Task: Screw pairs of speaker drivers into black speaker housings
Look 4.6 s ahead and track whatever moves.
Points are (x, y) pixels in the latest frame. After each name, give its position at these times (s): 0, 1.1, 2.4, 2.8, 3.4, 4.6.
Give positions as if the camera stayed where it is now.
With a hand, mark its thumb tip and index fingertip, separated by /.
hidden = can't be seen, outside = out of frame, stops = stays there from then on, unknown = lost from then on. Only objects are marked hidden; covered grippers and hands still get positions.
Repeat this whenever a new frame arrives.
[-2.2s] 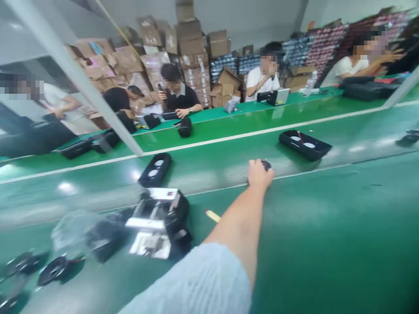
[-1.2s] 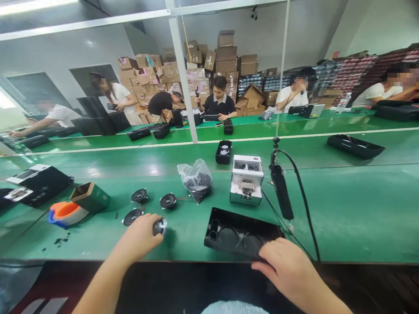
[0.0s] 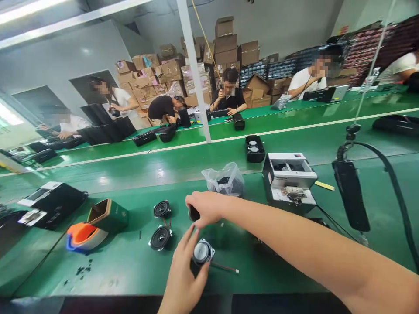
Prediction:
speaker driver with red wire: (195, 211) (358, 285) hidden (302, 235) stops
speaker driver with red wire: (202, 252) (236, 229) hidden (249, 223) (277, 231) (277, 231)
left hand: (199, 255)/(196, 229) (340, 282)/(341, 268) unknown
right hand: (189, 219)/(190, 207) (405, 300)/(328, 269) unknown

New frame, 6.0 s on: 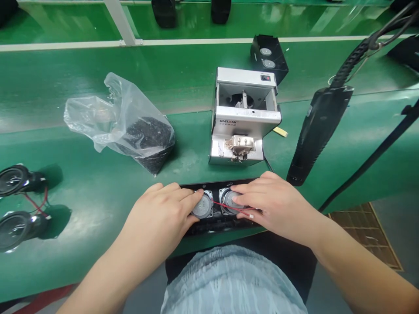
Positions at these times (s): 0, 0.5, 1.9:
black electric screwdriver: (318, 135) (318, 135) outside
left hand: (189, 210)/(200, 197) (189, 208)/(199, 196) (275, 232)/(275, 206)

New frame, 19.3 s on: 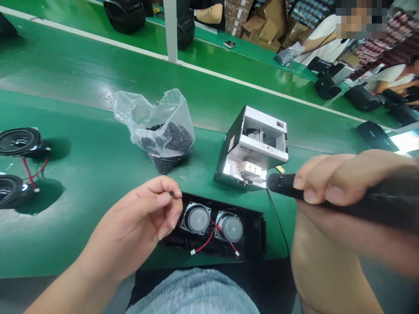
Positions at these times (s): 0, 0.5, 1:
black electric screwdriver: hidden (359, 147) (309, 223)
left hand: (173, 195)/(175, 199) (163, 190)/(163, 184) (178, 205)/(177, 193)

